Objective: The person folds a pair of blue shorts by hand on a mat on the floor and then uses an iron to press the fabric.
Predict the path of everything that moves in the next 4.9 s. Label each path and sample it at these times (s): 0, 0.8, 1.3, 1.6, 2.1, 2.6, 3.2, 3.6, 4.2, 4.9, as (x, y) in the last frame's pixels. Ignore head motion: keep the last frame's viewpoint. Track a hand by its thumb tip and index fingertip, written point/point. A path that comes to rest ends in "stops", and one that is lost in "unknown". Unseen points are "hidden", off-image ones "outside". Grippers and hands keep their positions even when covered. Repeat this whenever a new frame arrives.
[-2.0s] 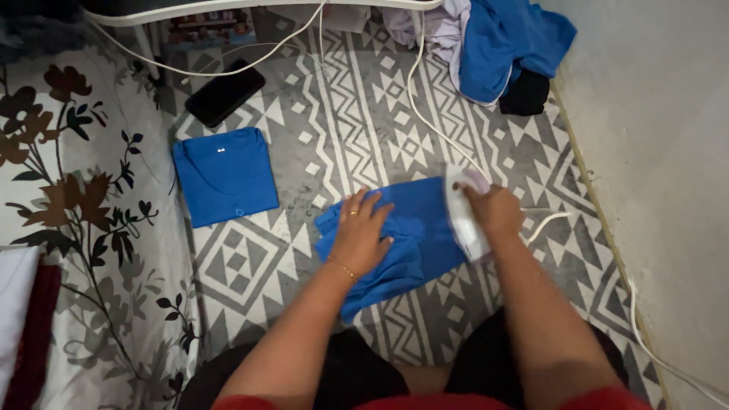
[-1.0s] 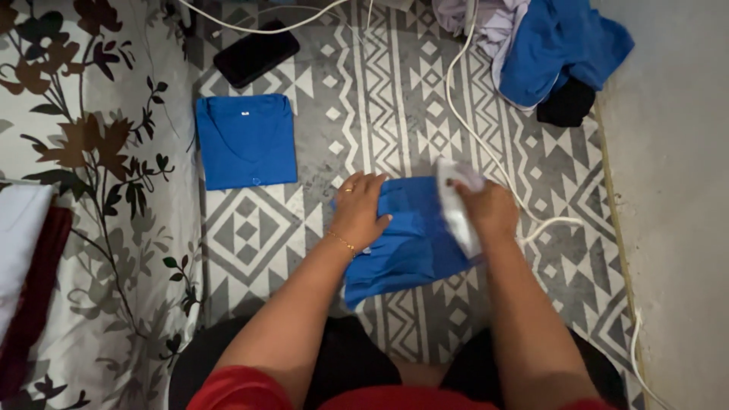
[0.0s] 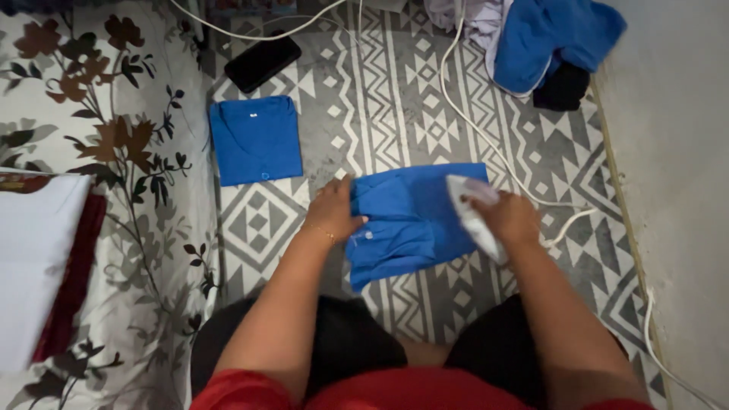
blue shorts: (416, 223) (416, 223) (415, 227) (433, 228) (431, 219) (416, 215) stops
white and lilac clothes iron: (478, 218) (603, 177) (587, 191) stops
left hand: (364, 222)/(348, 176) (358, 233)/(346, 203) (355, 216)/(346, 208) (395, 212)/(391, 185) (479, 166)/(484, 161) (389, 301)/(392, 268) (385, 284)/(396, 269) (384, 286)/(390, 271) (381, 282)/(390, 268) (421, 255)/(407, 217)
right hand: (468, 207)/(492, 207) (607, 197)/(622, 173) (591, 209)/(605, 197) (476, 277)/(480, 251) (471, 255)/(481, 267) (485, 239)/(493, 221) (482, 240)/(484, 235) (488, 232)/(500, 217) (481, 235)/(507, 222) (431, 252)/(439, 247)

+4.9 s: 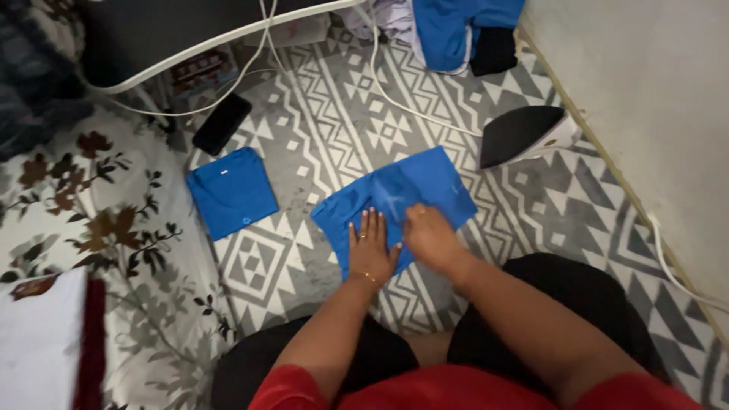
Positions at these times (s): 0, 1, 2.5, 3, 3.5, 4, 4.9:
blue shorts: (394, 207) (399, 212) (393, 224) (366, 153) (393, 222) (394, 219) (386, 222)
left hand: (401, 242)/(381, 212) (396, 246)/(355, 199) (339, 212)/(328, 189) (302, 212)/(300, 193) (356, 282)/(350, 268) (380, 278)/(372, 234) (361, 233)/(354, 222)
right hand: (407, 237)/(413, 231) (465, 211)/(477, 204) (420, 175)/(408, 152) (442, 150)/(435, 143) (475, 223)/(467, 219) (469, 213)/(480, 215) (434, 198)/(440, 185)

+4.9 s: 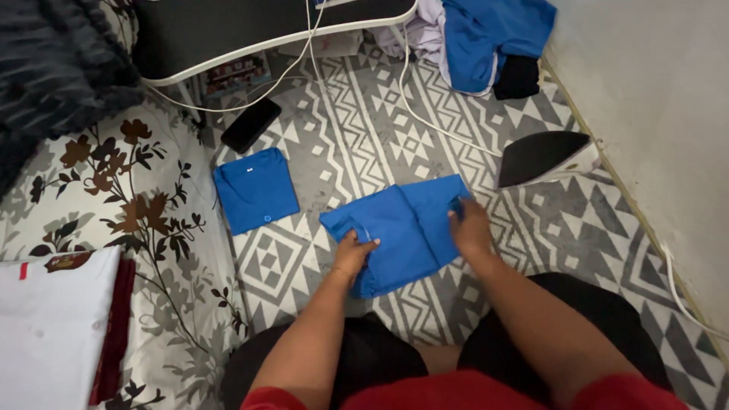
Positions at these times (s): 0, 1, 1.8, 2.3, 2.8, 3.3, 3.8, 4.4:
white and lilac clothes iron: (548, 159) (548, 159) (548, 159) (538, 161) (447, 220) (457, 223) (455, 236) (417, 255)
left hand: (378, 241)/(371, 231) (378, 242)/(367, 231) (366, 241)/(348, 210) (384, 276)/(384, 258) (372, 260)/(369, 256) (361, 300)/(341, 272) (364, 274)/(356, 276) (366, 291)/(351, 268)
right hand: (450, 212)/(456, 200) (466, 207)/(472, 197) (500, 211)/(500, 211) (553, 171)/(561, 157) (466, 221)/(466, 213) (476, 221)/(487, 211) (466, 230)/(468, 221) (419, 271)/(435, 249)

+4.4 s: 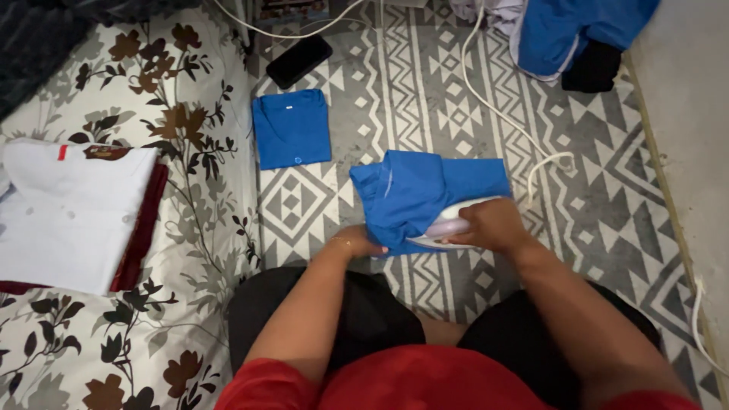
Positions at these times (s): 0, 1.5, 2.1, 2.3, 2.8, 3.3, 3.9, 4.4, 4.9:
white and lilac clothes iron: (458, 224) (456, 229) (498, 210) (478, 222) (484, 217) (454, 230) (432, 240) (505, 213) (486, 212)
left hand: (385, 255)/(372, 230) (370, 247)/(359, 233) (366, 249)/(358, 230) (366, 249)/(357, 232) (366, 245)/(358, 232) (366, 245)/(359, 229) (375, 234)/(364, 222) stops
right hand: (448, 244)/(468, 227) (449, 253)/(463, 233) (491, 215)/(516, 201) (476, 228)/(496, 210) (478, 229)/(502, 214) (442, 255)/(461, 232) (424, 267)/(438, 248) (498, 224)/(526, 211) (476, 229)/(491, 213)

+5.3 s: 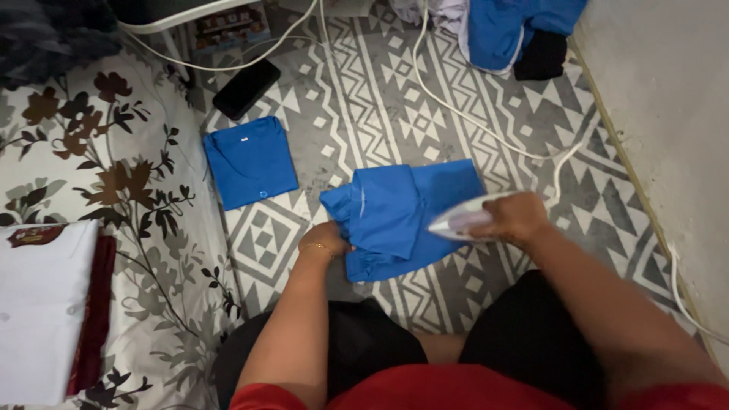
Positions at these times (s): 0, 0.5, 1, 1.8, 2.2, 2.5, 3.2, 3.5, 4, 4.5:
white and lilac clothes iron: (476, 218) (466, 200) (466, 188) (419, 182) (377, 181) (394, 180) (381, 178) (441, 170) (445, 206) (457, 206)
left hand: (353, 251)/(338, 230) (360, 184)/(335, 178) (395, 192)/(393, 179) (385, 231)/(386, 223) (390, 237)/(385, 218) (392, 239)/(385, 218) (396, 235)/(386, 219) (384, 210)/(376, 196) (362, 191)/(347, 176) (359, 185)/(344, 186)
right hand: (471, 240)/(488, 215) (455, 200)/(489, 192) (455, 186)/(481, 176) (417, 192)/(434, 173) (364, 190)/(385, 170) (382, 189)/(406, 171) (368, 182)/(388, 164) (426, 169)/(447, 152) (438, 192)/(463, 196) (449, 194)/(466, 182)

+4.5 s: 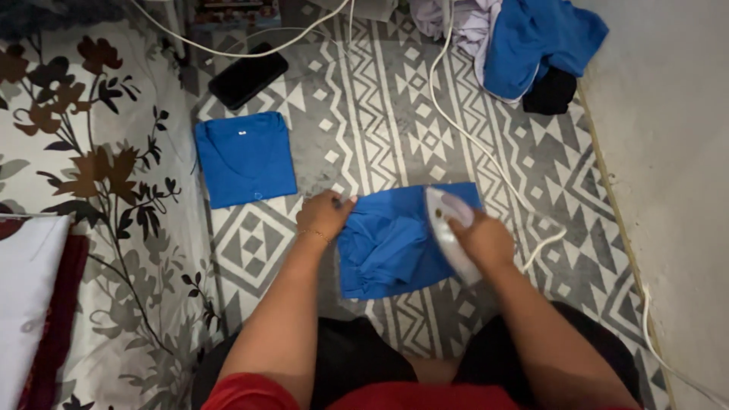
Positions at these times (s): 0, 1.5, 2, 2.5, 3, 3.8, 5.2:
white and lilac clothes iron: (456, 232) (445, 213) (369, 199) (390, 197) (433, 198) (468, 206) (459, 262)
left hand: (356, 200)/(337, 198) (327, 203)/(325, 202) (312, 206)/(307, 208) (312, 204)/(310, 205) (315, 208)/(310, 205) (318, 211)/(313, 204) (310, 213)/(307, 207)
right hand: (449, 219)/(465, 208) (443, 220)/(456, 202) (371, 207)/(383, 190) (389, 208)/(402, 187) (423, 200)/(445, 187) (460, 185)/(485, 194) (458, 283)/(463, 263)

